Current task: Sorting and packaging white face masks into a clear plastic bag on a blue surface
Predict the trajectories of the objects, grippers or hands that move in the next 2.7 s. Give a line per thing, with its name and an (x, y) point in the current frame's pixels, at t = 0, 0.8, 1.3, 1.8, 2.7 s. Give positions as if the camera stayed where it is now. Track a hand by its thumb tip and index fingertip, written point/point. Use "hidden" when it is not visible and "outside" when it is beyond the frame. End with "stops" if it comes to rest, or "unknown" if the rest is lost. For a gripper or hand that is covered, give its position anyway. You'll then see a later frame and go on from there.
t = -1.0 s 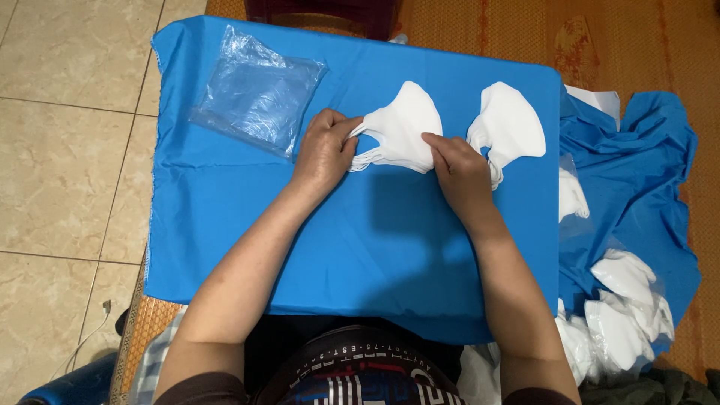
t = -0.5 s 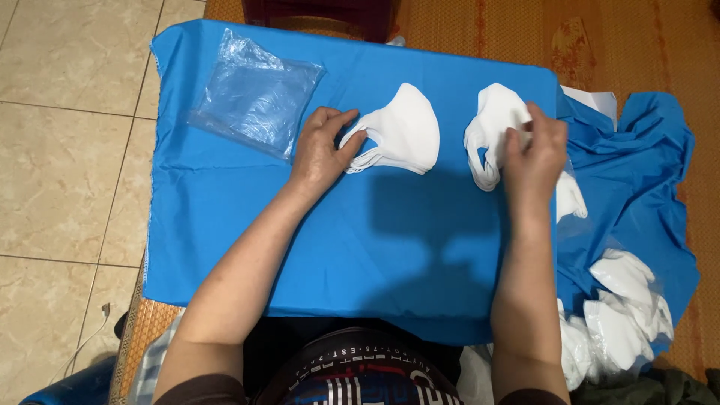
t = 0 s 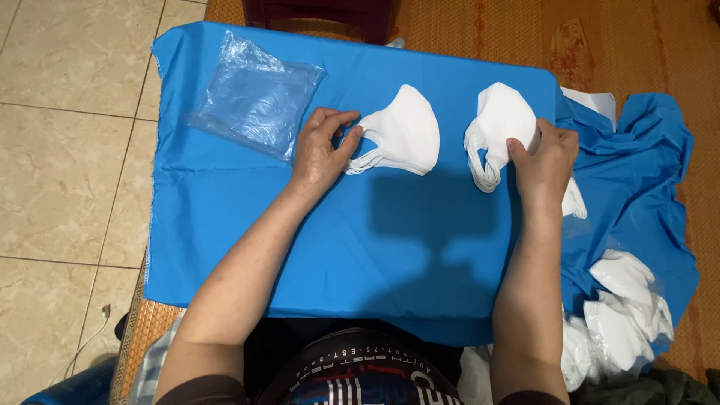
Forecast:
white face mask: (505, 123) (506, 121) (518, 110) (430, 115) (409, 120)
left hand: (358, 126)/(356, 114) (357, 126)/(355, 113) (363, 128)/(359, 106) (370, 135)/(354, 84) (362, 136)/(362, 110)
right hand: (512, 143)/(542, 123) (509, 145)/(539, 117) (539, 126)/(545, 126) (458, 140)/(470, 111) (438, 146)/(440, 123)

